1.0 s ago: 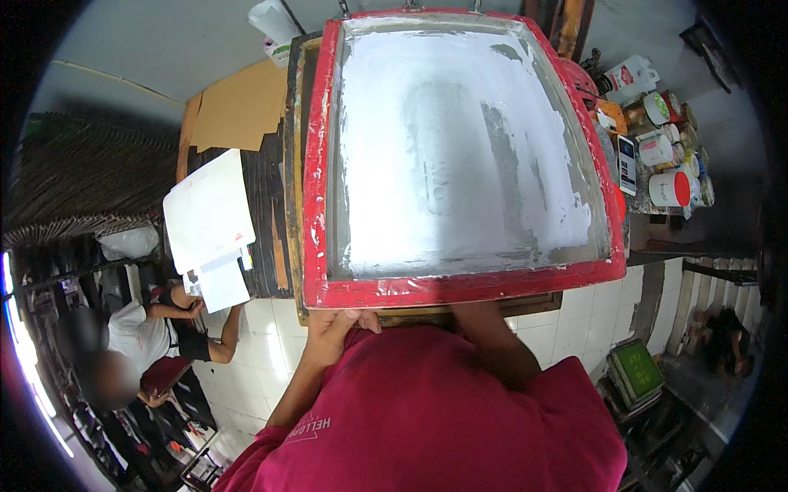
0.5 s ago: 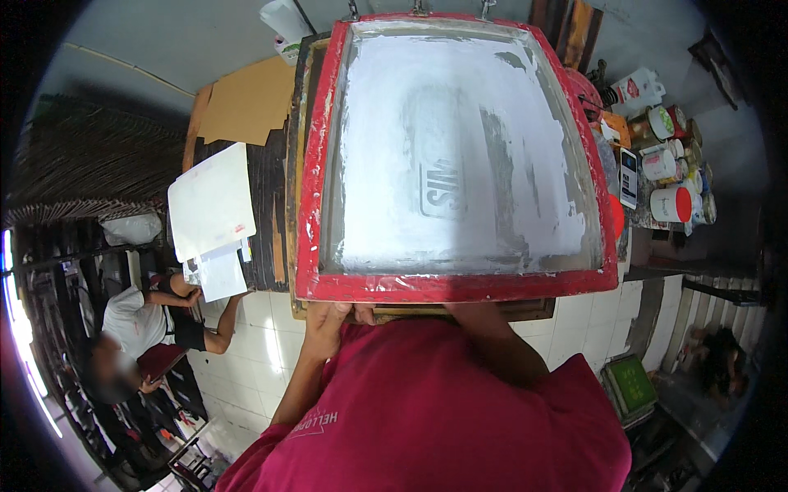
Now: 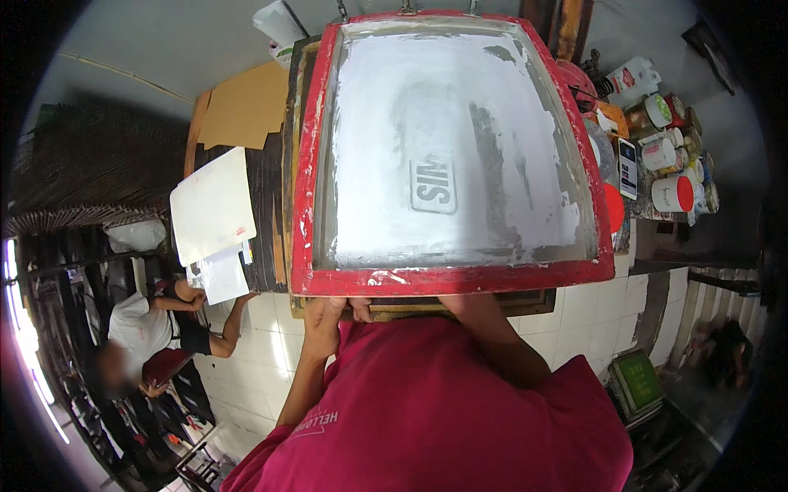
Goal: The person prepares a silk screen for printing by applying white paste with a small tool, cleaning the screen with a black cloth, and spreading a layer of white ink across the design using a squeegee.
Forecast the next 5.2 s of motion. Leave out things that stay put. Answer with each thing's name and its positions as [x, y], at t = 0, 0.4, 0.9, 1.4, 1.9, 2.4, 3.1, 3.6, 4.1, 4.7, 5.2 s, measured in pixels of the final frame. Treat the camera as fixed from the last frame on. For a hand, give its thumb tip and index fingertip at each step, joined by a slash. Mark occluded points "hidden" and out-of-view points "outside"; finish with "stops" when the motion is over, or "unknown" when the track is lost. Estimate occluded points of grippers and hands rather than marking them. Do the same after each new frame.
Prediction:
red-framed silk screen: [441, 153] [440, 152] [442, 150] [442, 150] [439, 150] [441, 149] [440, 147] [441, 147] [442, 147] [444, 150] [431, 109]
left hand: [333, 292]/[362, 300] [335, 294]/[361, 301] [336, 292]/[363, 304] [337, 291]/[364, 301] [337, 291]/[365, 303] [338, 292]/[364, 304] [337, 294]/[361, 305] [334, 296]/[358, 305] [336, 294]/[362, 305] [335, 293]/[359, 297] [225, 220]/[306, 214]

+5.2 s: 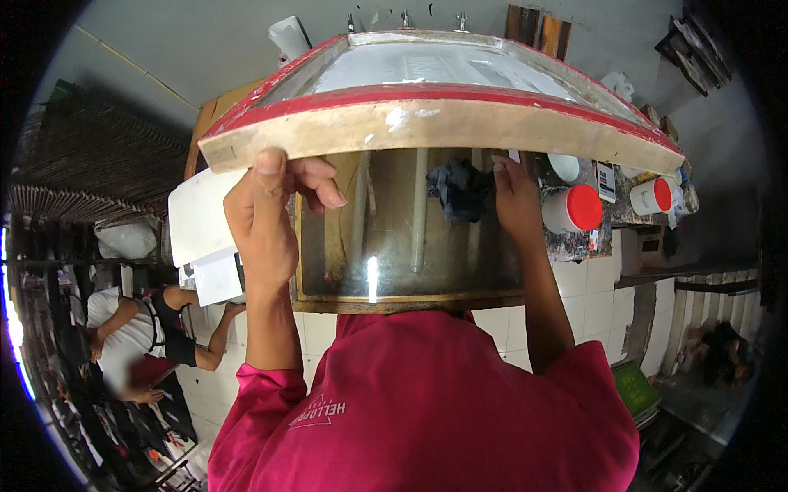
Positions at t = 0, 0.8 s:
right hand: [493, 176]/[494, 156] [493, 186]/[474, 170]

